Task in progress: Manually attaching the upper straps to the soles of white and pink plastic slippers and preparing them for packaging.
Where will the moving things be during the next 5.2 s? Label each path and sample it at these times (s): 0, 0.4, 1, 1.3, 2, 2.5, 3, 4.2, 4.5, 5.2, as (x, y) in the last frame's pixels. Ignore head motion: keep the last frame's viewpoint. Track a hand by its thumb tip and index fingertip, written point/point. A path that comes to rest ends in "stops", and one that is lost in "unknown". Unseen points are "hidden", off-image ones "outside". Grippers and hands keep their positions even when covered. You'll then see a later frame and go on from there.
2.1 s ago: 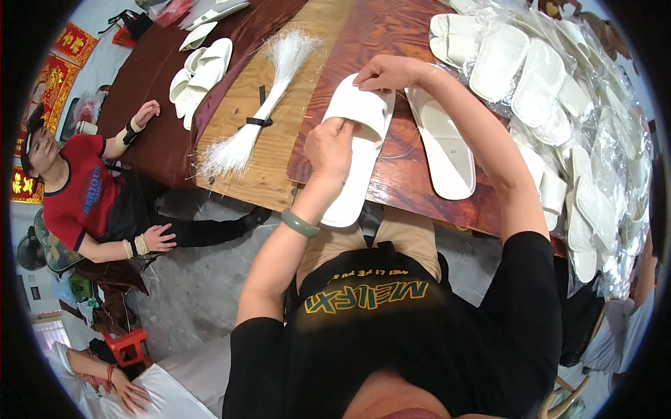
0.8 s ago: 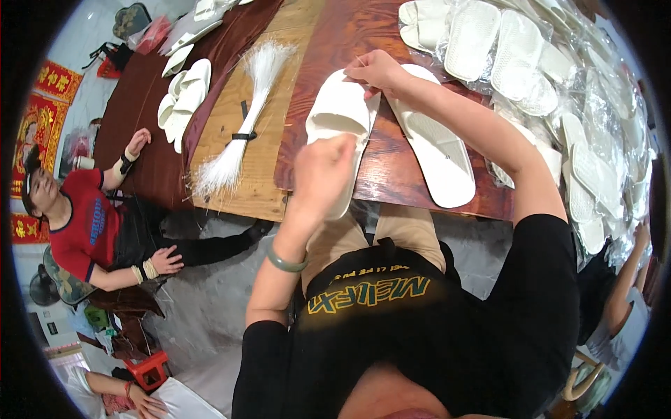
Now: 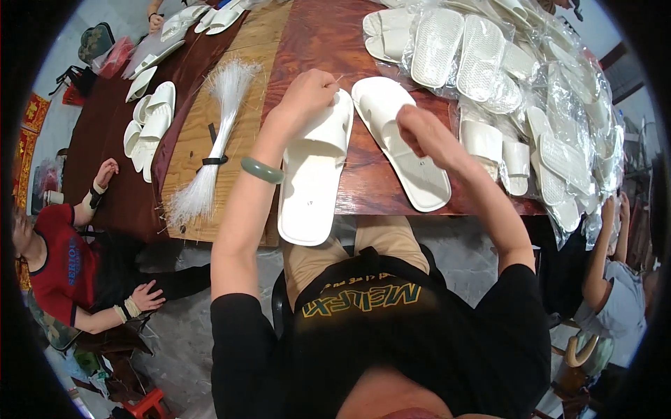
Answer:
white slide slipper: (401, 144) (400, 141) (405, 126) (406, 123) (403, 123) (404, 128) stops
left hand: (336, 88)/(330, 93) (365, 89)/(364, 95) (357, 103)/(365, 103) (356, 107)/(363, 108) (353, 99)/(349, 103) (337, 88)/(338, 93) (331, 80)/(335, 83) (334, 84)/(339, 86) stops
right hand: (402, 114)/(409, 132) (398, 126)/(401, 127) (385, 111)/(383, 111) (365, 109)/(367, 94) (383, 119)/(379, 112) (345, 85)/(342, 81) (346, 84)/(346, 79) (344, 84)/(345, 79) (345, 83)/(347, 79) (350, 86)/(350, 83)

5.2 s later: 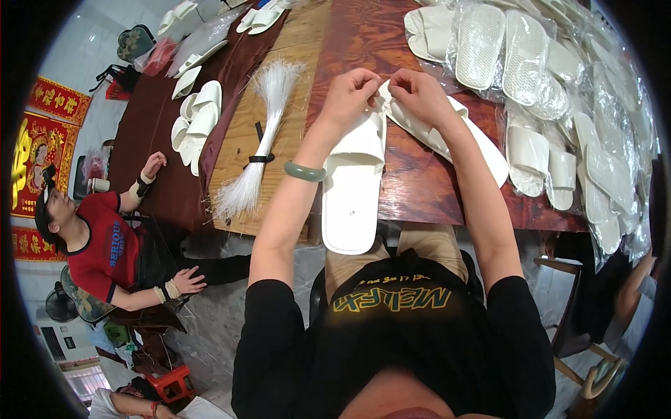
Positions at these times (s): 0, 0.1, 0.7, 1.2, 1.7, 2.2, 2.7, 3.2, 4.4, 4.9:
white slide slipper: (353, 176) (353, 176) (353, 176) (355, 154) (342, 119) (205, 105) (202, 118) stops
white slide slipper: (446, 134) (445, 130) (443, 131) (429, 117) (383, 99) (185, 134) (190, 142) stops
white quilted slide slipper: hidden hidden hidden hidden hidden hidden hidden (491, 37) (365, 152) (363, 148)
clear plastic bag: hidden hidden hidden hidden hidden hidden hidden (491, 31) (397, 156) (393, 156)
thin white plastic tie: (384, 84) (385, 84) (387, 97) hidden hidden hidden hidden hidden hidden hidden
left hand: (380, 82)/(384, 85) (380, 81)/(383, 84) outside (357, 174)/(334, 166) (343, 160)/(328, 153) (211, 170)/(217, 163) (259, 171)/(265, 164) (344, 154)/(351, 153) (339, 163)/(333, 169) (329, 177)/(325, 185)
right hand: (393, 87)/(393, 84) (392, 83)/(392, 80) (397, 77)/(397, 76) (410, 147)/(436, 126) (363, 98)/(377, 98) (189, 108)/(196, 104) (408, 145)/(408, 122) (518, 42)/(513, 27) (443, 192)/(446, 164) (455, 173)/(457, 158)

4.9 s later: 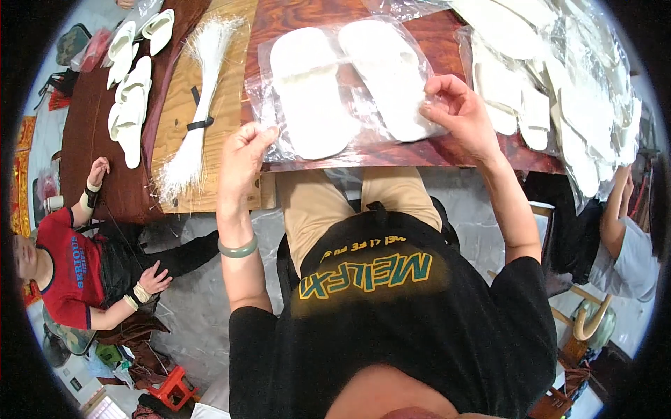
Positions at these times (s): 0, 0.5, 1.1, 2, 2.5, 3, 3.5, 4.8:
white quilted slide slipper: (311, 92) (318, 105) (330, 115) (361, 132) (384, 136) (425, 114) outside (310, 63)
white quilted slide slipper: (390, 79) (389, 75) (392, 81) (399, 78) (407, 76) (415, 46) outside (377, 56)
clear plastic bag: (348, 96) (362, 114) (369, 131) (397, 134) (399, 112) (242, 24) hidden (272, 15)
left hand: (275, 128)/(271, 139) (265, 124)/(277, 119) (276, 106)/(274, 106) (317, 48)/(321, 54) (337, 54)/(341, 59) (167, 65)/(172, 64) (251, 29)/(250, 25) (342, 107)/(371, 112)
right hand: (423, 109)/(423, 94) (479, 161)/(469, 154) (437, 144)/(451, 128) (445, 204)/(452, 194) (392, 106)/(389, 82) (427, 82)/(415, 67) outside (346, 121)/(324, 147)

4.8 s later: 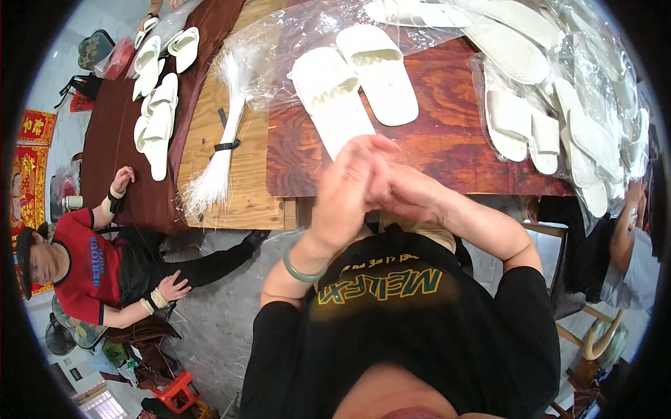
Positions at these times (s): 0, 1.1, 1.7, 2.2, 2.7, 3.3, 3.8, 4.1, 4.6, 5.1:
white quilted slide slipper: (333, 103) (330, 105) (339, 109) (337, 106) (339, 102) (343, 100) (349, 96) (350, 96) (309, 116) (312, 119)
left hand: (362, 145)/(388, 147) (342, 120)/(355, 130) (336, 84)/(350, 85) (333, 76)/(344, 80) (336, 78)/(345, 78) (335, 79)/(345, 71) (337, 71)/(348, 61) (336, 74)/(342, 66) (308, 110)/(310, 110) (305, 107)/(300, 108)
right hand: (365, 154)/(345, 177) (332, 81)/(341, 81) (328, 62)/(317, 67) (321, 56)/(316, 61) (330, 37)/(327, 36) (328, 57)/(346, 46) (333, 55)/(344, 60) (339, 47)/(345, 45) (329, 74)/(334, 77) (331, 95)/(316, 86)

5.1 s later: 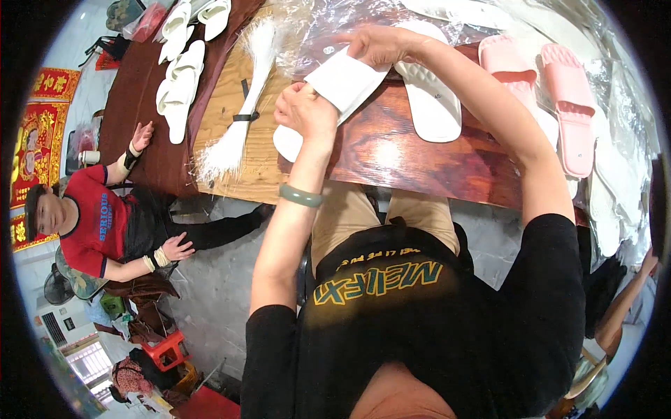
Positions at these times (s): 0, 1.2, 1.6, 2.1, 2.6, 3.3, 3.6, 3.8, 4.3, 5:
white quilted slide slipper: (333, 100) (345, 98) (353, 94) (346, 102) (344, 113) (354, 109) (342, 113) (344, 115) (344, 117) (346, 120)
white quilted slide slipper: (430, 84) (430, 84) (430, 84) (430, 84) (430, 84) (433, 87) (422, 90) (423, 89) (422, 89) (415, 99)
thin white plastic tie: hidden hidden hidden (392, 85) (397, 81) (395, 92) (392, 96) (391, 86) (387, 62) (382, 30)
left hand: (328, 86)/(324, 87) (368, 49)/(366, 42) (371, 48)/(373, 47) (366, 48)/(368, 47) (362, 38)/(366, 43) (417, 31)/(406, 40) (404, 40)/(388, 46) (404, 40)/(399, 47) (403, 40)/(403, 45) (376, 23)/(384, 30)
right hand: (356, 78)/(342, 67) (374, 42)/(371, 40) (375, 191)/(345, 185) (456, 130)/(431, 117) (441, 98)/(429, 104) (423, 70)/(412, 70) (416, 75)/(406, 77) (417, 70)/(406, 75) (415, 65)/(406, 74) (384, 30)/(387, 29)

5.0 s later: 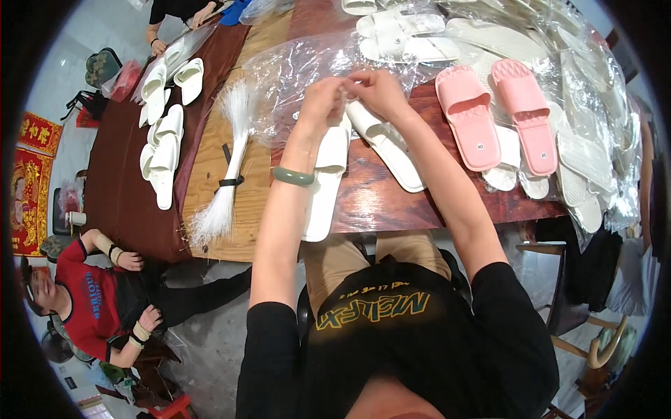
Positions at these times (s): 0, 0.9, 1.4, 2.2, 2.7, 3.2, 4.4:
left hand: (341, 78)/(349, 83) (334, 78)/(341, 78) (336, 79)/(343, 80) (336, 79)/(343, 81) (337, 81)/(345, 81) (340, 81)/(346, 82) (141, 254)/(146, 258)
right hand: (349, 83)/(352, 81) (353, 84)/(353, 89) (351, 86)/(352, 92) (352, 87)/(354, 94) (354, 87)/(356, 92) (355, 87)/(356, 93) (365, 96)/(352, 80)

